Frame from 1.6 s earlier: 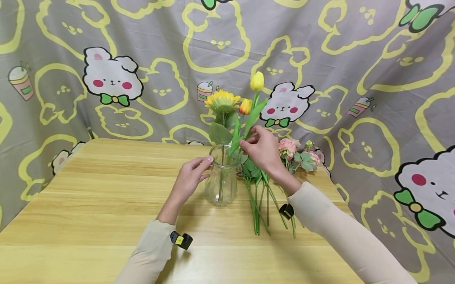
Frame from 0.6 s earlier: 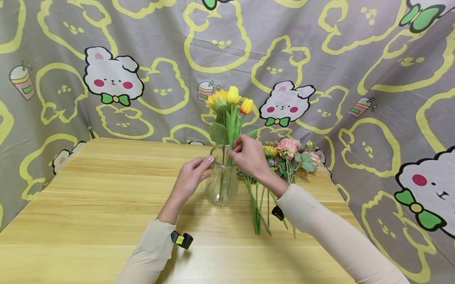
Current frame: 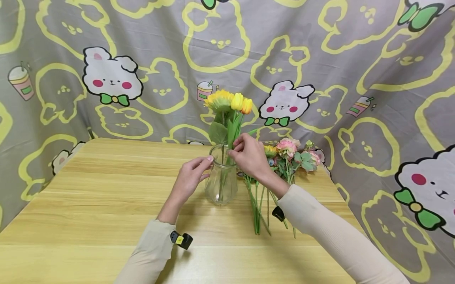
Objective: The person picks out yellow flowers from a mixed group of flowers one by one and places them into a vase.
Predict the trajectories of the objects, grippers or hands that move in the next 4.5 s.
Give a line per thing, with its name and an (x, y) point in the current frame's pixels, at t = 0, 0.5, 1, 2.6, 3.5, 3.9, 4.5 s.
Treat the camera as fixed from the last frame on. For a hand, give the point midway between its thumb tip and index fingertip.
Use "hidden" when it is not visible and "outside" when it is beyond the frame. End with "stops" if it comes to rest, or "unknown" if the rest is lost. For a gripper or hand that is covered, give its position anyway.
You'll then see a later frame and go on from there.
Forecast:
yellow tulip: hidden hidden (263, 174) (265, 175) (268, 156) (272, 148) (275, 137)
right hand: (231, 150) (244, 143) (266, 147) (273, 185) (267, 164) (268, 157) (271, 141)

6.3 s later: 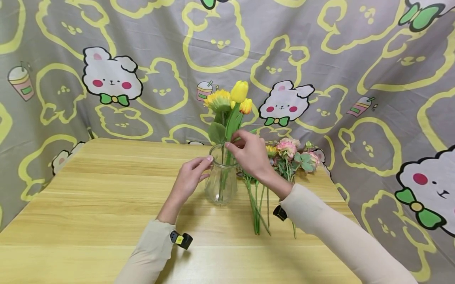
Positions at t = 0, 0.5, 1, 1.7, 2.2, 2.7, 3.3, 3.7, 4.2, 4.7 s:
yellow tulip: (230, 130) (224, 138) (218, 146) stops
yellow sunflower: (271, 152) (271, 152) (271, 152) (271, 152) (271, 152) (271, 152) (271, 152) (271, 152) (268, 170) (269, 168)
right hand: (226, 144) (222, 153) (221, 157) (225, 155) (237, 152) (260, 152) (269, 160) (270, 172) stops

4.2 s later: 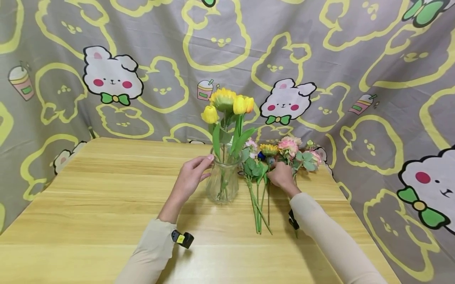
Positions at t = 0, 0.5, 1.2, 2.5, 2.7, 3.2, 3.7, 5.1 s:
yellow sunflower: (269, 169) (270, 167) (272, 156) (281, 140) (282, 136) (291, 127) (295, 121) (264, 128)
right hand: (270, 173) (272, 171) (273, 158) (274, 142) (277, 138) (286, 127) (288, 121) (255, 133)

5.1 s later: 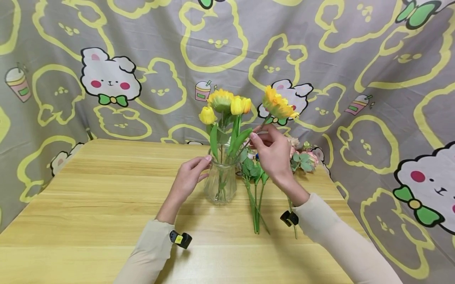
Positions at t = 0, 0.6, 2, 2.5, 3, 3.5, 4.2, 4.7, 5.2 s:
yellow sunflower: (261, 128) (239, 136) (228, 138) (225, 138) stops
right hand: (252, 133) (233, 143) (225, 145) (221, 145) (223, 146) (234, 148) (240, 159) (241, 161) (234, 174)

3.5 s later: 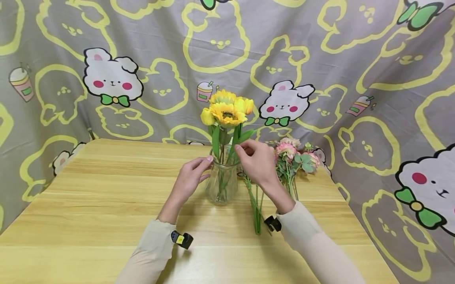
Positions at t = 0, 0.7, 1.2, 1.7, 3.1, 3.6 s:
left hand: (213, 159) (213, 159) (212, 159) (212, 158) (215, 176) unknown
right hand: (236, 148) (242, 160) (242, 162) (236, 174) (236, 177) unknown

